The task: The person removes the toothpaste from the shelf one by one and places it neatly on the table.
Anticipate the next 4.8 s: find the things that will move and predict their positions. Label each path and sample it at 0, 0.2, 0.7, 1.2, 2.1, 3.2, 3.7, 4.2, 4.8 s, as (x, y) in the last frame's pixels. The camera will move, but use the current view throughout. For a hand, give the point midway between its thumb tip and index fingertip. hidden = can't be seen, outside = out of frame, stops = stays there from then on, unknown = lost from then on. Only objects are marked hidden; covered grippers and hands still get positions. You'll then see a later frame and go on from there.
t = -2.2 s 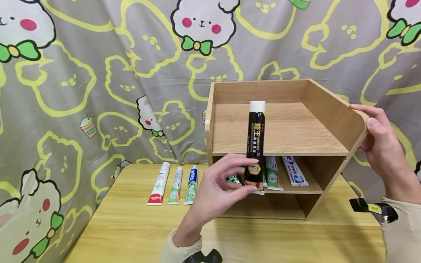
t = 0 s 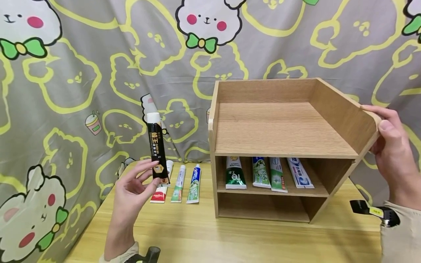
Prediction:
black toothpaste tube with white cap: (157, 148) (150, 148) (139, 148) (137, 150) (139, 160) (146, 172) (146, 175) (147, 179) (151, 180)
left hand: (157, 174) (151, 173) (141, 171) (139, 169) (139, 171) (141, 182) (140, 185) (141, 187) (143, 188)

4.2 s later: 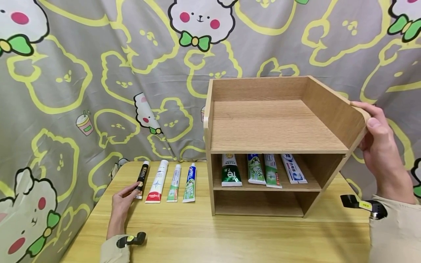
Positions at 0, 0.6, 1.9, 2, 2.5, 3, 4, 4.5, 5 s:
left hand: (136, 187) (138, 188) (135, 184) (135, 182) (141, 178) (149, 179) (165, 182) (177, 184) (190, 186)

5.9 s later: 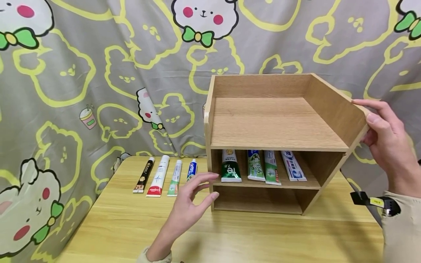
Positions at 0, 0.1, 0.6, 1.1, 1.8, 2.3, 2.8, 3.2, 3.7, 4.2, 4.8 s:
white and dark green toothpaste tube: (230, 165) (230, 165) (230, 165) (230, 165) (235, 160) (233, 160) (234, 162) (235, 164) (243, 166) (246, 173) (242, 178)
left hand: (217, 186) (223, 186) (240, 179) (241, 168) (242, 169) (237, 166) (233, 165) (235, 166) (241, 170) (247, 181) (246, 190)

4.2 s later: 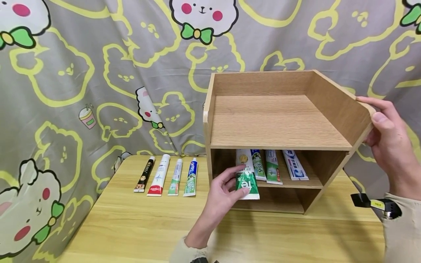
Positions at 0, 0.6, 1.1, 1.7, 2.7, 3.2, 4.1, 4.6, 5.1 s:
white and dark green toothpaste tube: (246, 172) (242, 178) (240, 184) (236, 188) (220, 190) (209, 191) (190, 193) (187, 196) (183, 206)
left hand: (248, 180) (247, 190) (244, 201) (240, 208) (223, 212) (212, 213) (192, 212) (189, 216) (184, 223)

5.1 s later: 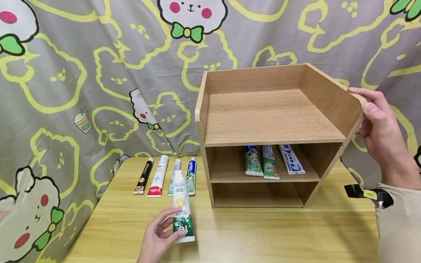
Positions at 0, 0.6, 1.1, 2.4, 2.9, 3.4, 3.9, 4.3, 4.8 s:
white and dark green toothpaste tube: (182, 205) (186, 214) (188, 219) (188, 226) (186, 227) (186, 226) (182, 222) stops
left hand: (183, 223) (186, 230) (188, 234) (189, 238) (187, 238) (188, 238) (189, 231) (190, 220) (206, 212)

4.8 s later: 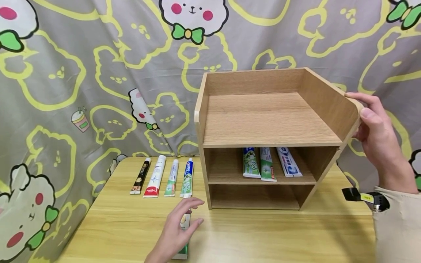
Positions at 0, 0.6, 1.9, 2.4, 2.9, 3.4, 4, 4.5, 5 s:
left hand: (203, 213) (214, 205) (233, 182) (243, 174) (248, 168) (253, 164) (256, 160) (257, 162) (255, 159)

